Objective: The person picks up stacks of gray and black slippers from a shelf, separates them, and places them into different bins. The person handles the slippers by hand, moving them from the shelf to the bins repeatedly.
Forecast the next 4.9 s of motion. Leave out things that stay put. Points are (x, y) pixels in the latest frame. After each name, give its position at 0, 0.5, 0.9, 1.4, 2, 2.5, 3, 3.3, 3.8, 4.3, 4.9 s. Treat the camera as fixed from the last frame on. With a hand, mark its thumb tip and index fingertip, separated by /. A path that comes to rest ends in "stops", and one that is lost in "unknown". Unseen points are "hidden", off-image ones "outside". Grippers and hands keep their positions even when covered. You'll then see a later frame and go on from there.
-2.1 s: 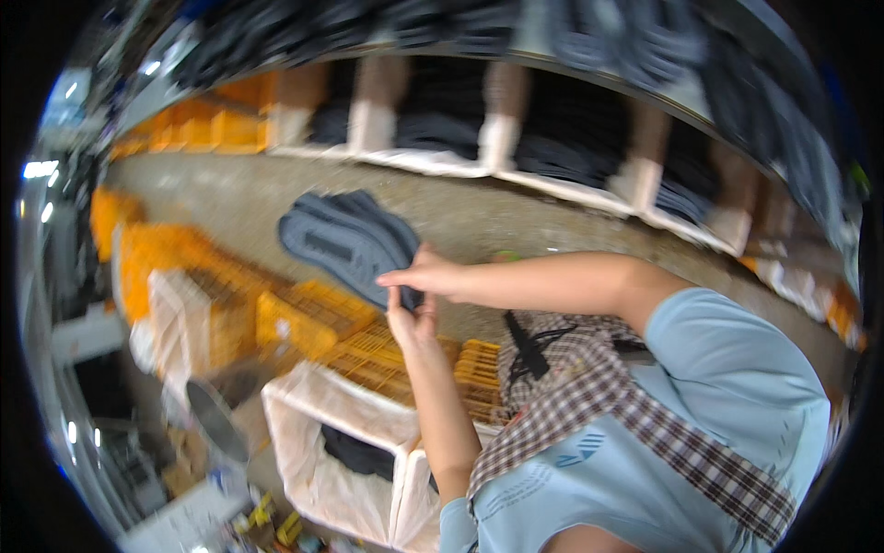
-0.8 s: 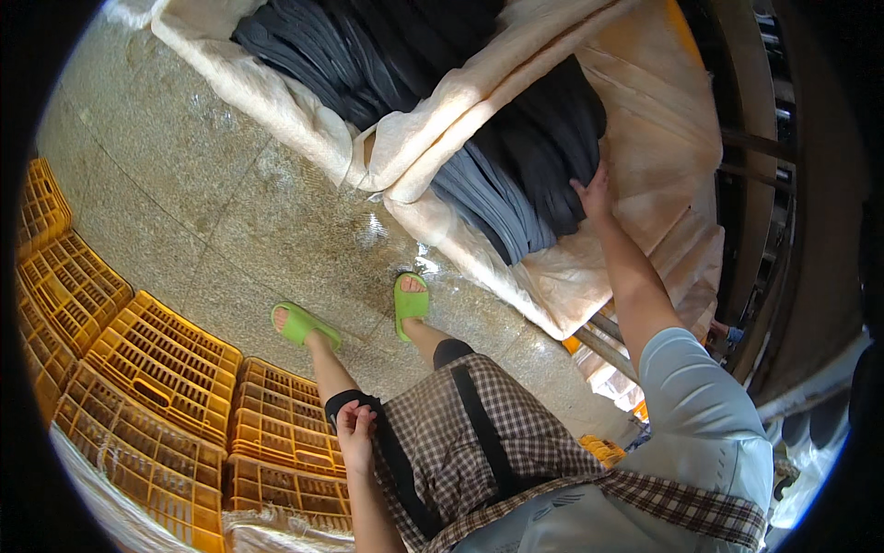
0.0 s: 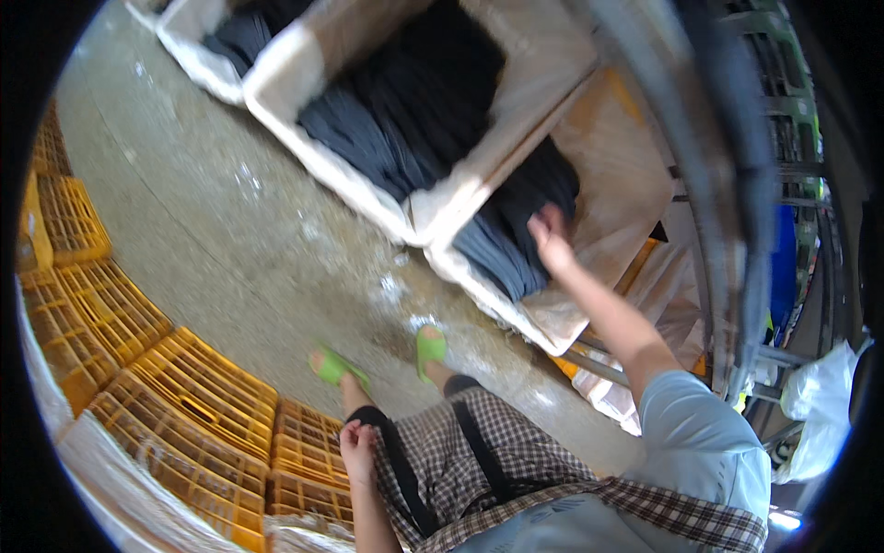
left hand: (364, 427)/(359, 423) (253, 442)/(240, 430) (239, 429)/(228, 425) (259, 413)/(245, 404) (204, 422)/(180, 387) unknown
right hand: (531, 223)/(543, 212) (820, 314)/(823, 285) (685, 6)/(674, 16) outside/(663, 4) unknown

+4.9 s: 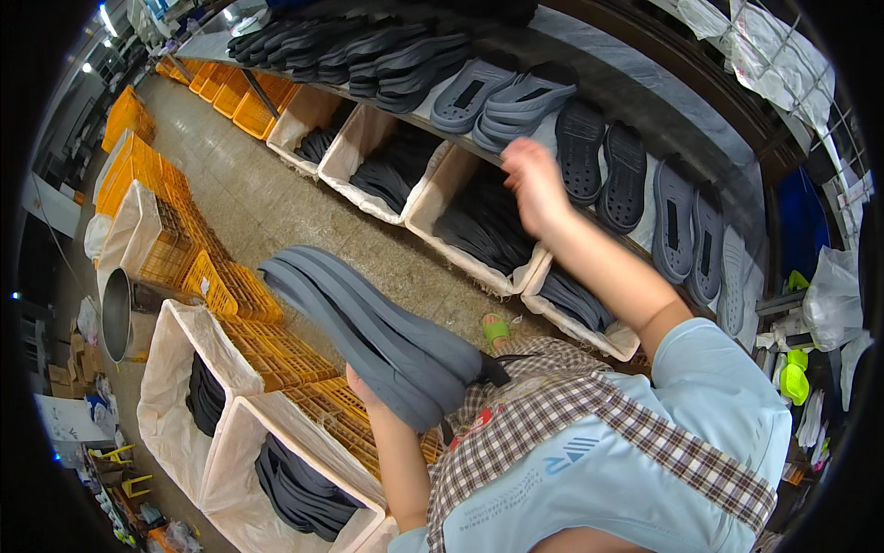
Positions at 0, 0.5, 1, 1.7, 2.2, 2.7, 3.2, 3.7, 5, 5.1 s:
stack of gray slipper soles: (376, 336) (355, 344) (346, 348) (307, 401) (257, 300) (212, 280) (96, 305) (115, 310) (91, 309) (89, 307)
small stack of gray slipper soles: (522, 108) (523, 115) (378, 247) (343, 367) hidden hidden hidden hidden hidden hidden
left hand: (350, 344)/(363, 316) (346, 356)/(359, 331) (337, 351)/(359, 323) (311, 407)/(302, 377) (214, 324)/(184, 299) (219, 347)/(225, 331) (108, 344)/(95, 341) (132, 346)/(118, 337) (89, 350)/(84, 335) (88, 351)/(81, 336)
right hand: (505, 154)/(506, 149) (545, 87)/(539, 98) (407, 272)/(418, 232) (330, 351)/(340, 337) (289, 293)/(294, 305) (226, 242)/(235, 251) (242, 236)/(248, 238) (256, 252)/(262, 251) (283, 263)/(289, 258) (287, 260)/(293, 256)

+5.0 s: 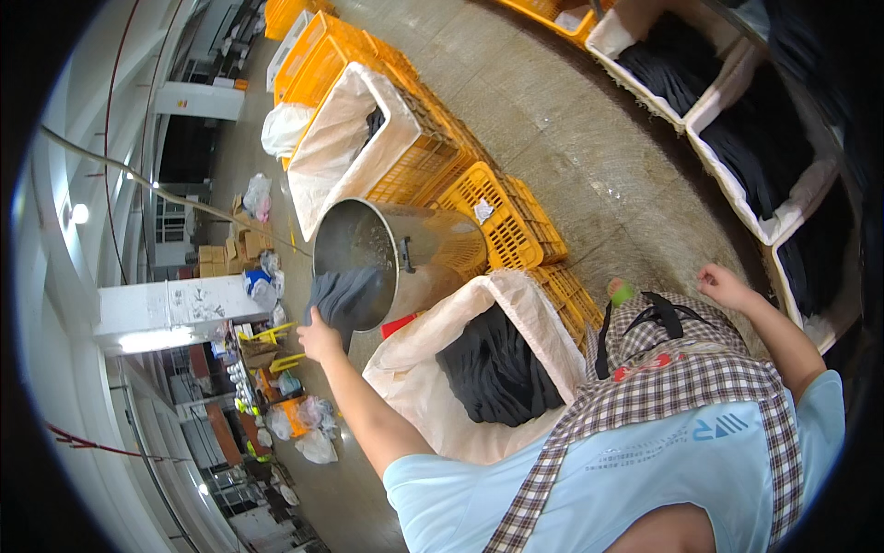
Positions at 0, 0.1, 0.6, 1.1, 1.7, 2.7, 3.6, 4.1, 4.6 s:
stack of gray slipper soles: (345, 299) (344, 299) (497, 208) (820, 270) (831, 329) hidden hidden hidden hidden
left hand: (323, 331)/(309, 309) (323, 335)/(306, 314) (411, 272)/(363, 248) (775, 289)/(792, 258) (822, 357)/(828, 337) (766, 437)/(766, 419) (723, 407)/(715, 388) (701, 366)/(688, 343) (719, 303)/(703, 277)
right hand: (700, 287)/(703, 280) (707, 288)/(709, 281) (729, 274)/(729, 244) (779, 286)/(785, 258) (835, 345)/(842, 320) unknown

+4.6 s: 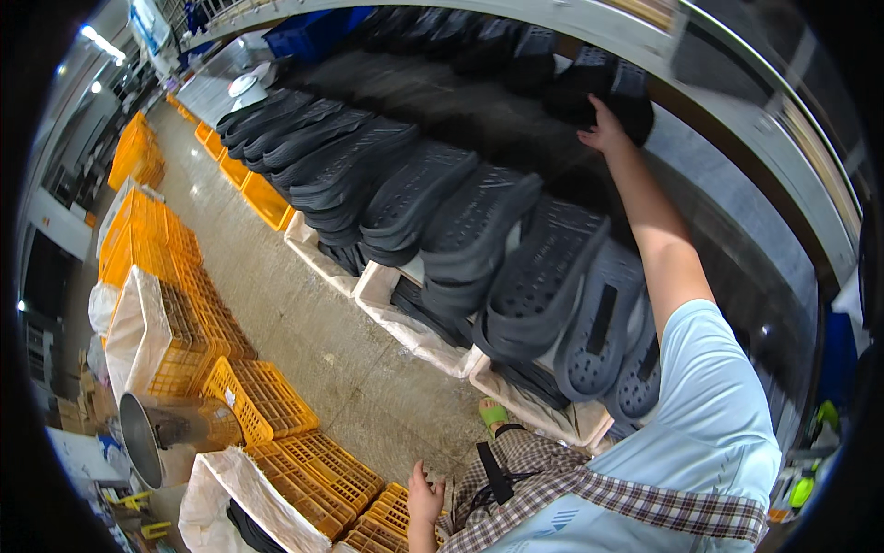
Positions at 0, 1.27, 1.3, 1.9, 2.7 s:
stack of black slipper soles: (577, 86) (307, 339) (273, 379) (195, 488) (218, 495)
left hand: (443, 484)/(418, 464) (352, 467)/(332, 439) (341, 469)/(319, 436) (206, 468)/(220, 435) (236, 458)/(259, 434)
right hand: (588, 93)/(599, 113) (623, 349)/(566, 314) (576, 393)/(526, 337) (271, 523)/(259, 464) (238, 534)/(236, 450)

